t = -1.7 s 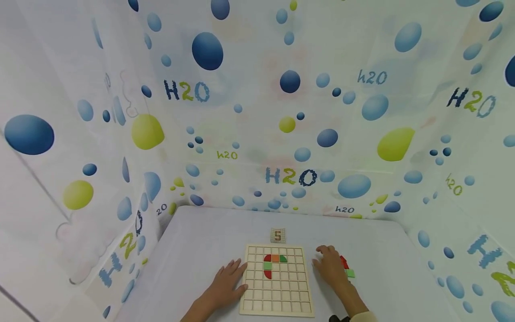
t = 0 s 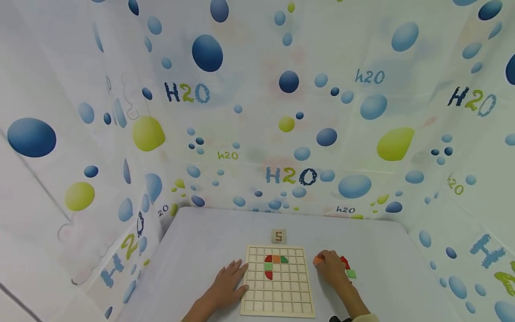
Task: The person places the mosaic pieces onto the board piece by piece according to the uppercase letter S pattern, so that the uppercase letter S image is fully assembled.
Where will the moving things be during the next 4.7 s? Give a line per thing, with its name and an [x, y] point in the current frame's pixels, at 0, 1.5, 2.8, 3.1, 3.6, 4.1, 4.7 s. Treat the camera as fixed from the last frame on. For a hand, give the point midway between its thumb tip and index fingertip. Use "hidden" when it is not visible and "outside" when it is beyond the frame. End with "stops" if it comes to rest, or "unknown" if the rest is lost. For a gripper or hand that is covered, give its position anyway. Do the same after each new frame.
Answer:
orange square mosaic piece: [318, 260] [277, 274] stops
red quarter-circle mosaic piece: [344, 259] [344, 259] hidden [339, 258] [338, 258] [329, 260] [328, 260]
right hand: [311, 261] [268, 278] [325, 255] [329, 258] [328, 260] [321, 259] [318, 262]

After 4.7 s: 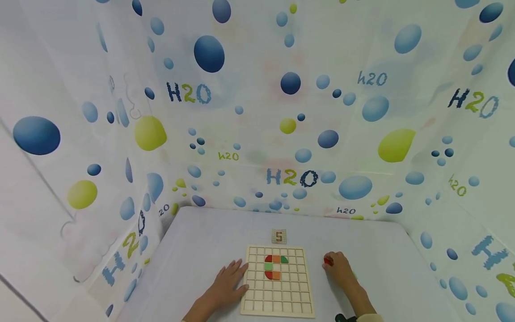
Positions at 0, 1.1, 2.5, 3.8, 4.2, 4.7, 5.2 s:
red quarter-circle mosaic piece: [328, 260] [296, 269] [286, 276] stops
orange square mosaic piece: [339, 274] [339, 274] [339, 274] [338, 273] [334, 272] [332, 275] [319, 275]
right hand: [318, 262] [284, 271] [277, 279] [330, 273] [325, 273] [325, 276] [311, 276]

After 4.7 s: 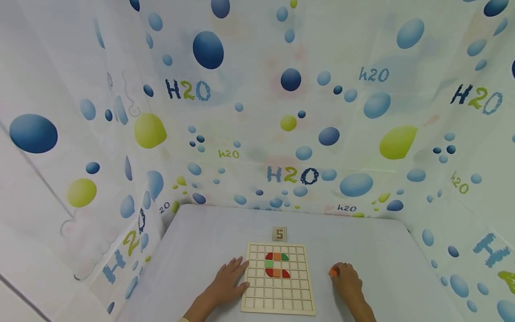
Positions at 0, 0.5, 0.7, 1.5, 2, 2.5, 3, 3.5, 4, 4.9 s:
orange square mosaic piece: [333, 273] [320, 273] [310, 273] [287, 282] stops
right hand: [326, 274] [312, 274] [303, 273] [278, 287] [278, 287] [281, 285] [323, 271] [344, 275] [338, 267] [329, 266]

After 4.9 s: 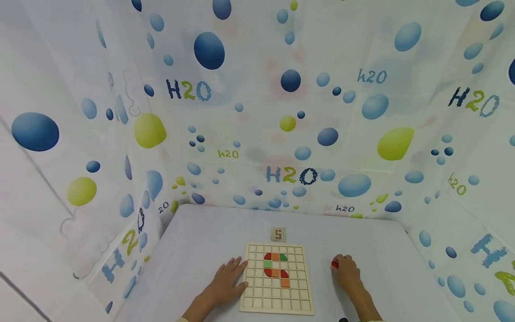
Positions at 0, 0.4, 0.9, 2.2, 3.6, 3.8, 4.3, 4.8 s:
red quarter-circle mosaic piece: [335, 264] [326, 268] [299, 278] [285, 290] stops
right hand: [327, 266] [316, 271] [289, 279] [278, 295] [277, 294] [280, 289] [335, 271] [342, 275]

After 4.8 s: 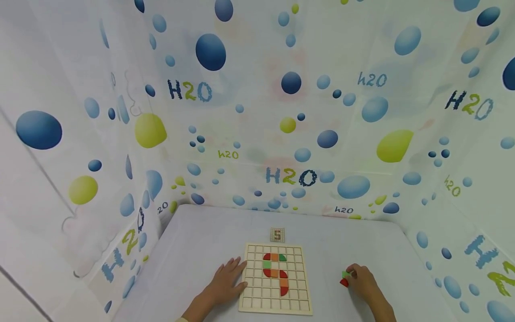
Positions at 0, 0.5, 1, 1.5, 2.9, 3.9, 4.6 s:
light green square mosaic piece: [346, 275] [346, 271] [346, 272] [339, 269] [277, 292] stops
right hand: [340, 275] [339, 271] [337, 272] [331, 270] [267, 293] [267, 298] [328, 278]

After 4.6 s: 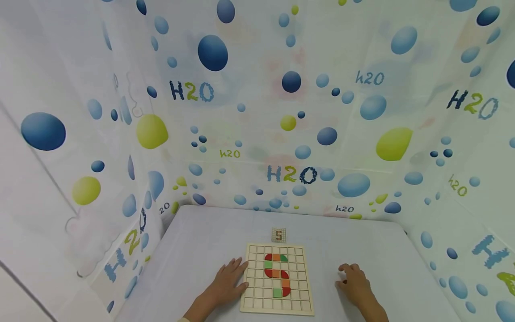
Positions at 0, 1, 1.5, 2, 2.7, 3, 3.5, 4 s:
red quarter-circle mosaic piece: hidden [340, 277] [338, 277] [327, 275] [280, 281] [268, 290] stops
right hand: [330, 278] [331, 279] [329, 280] [318, 278] [270, 283] [258, 294] stops

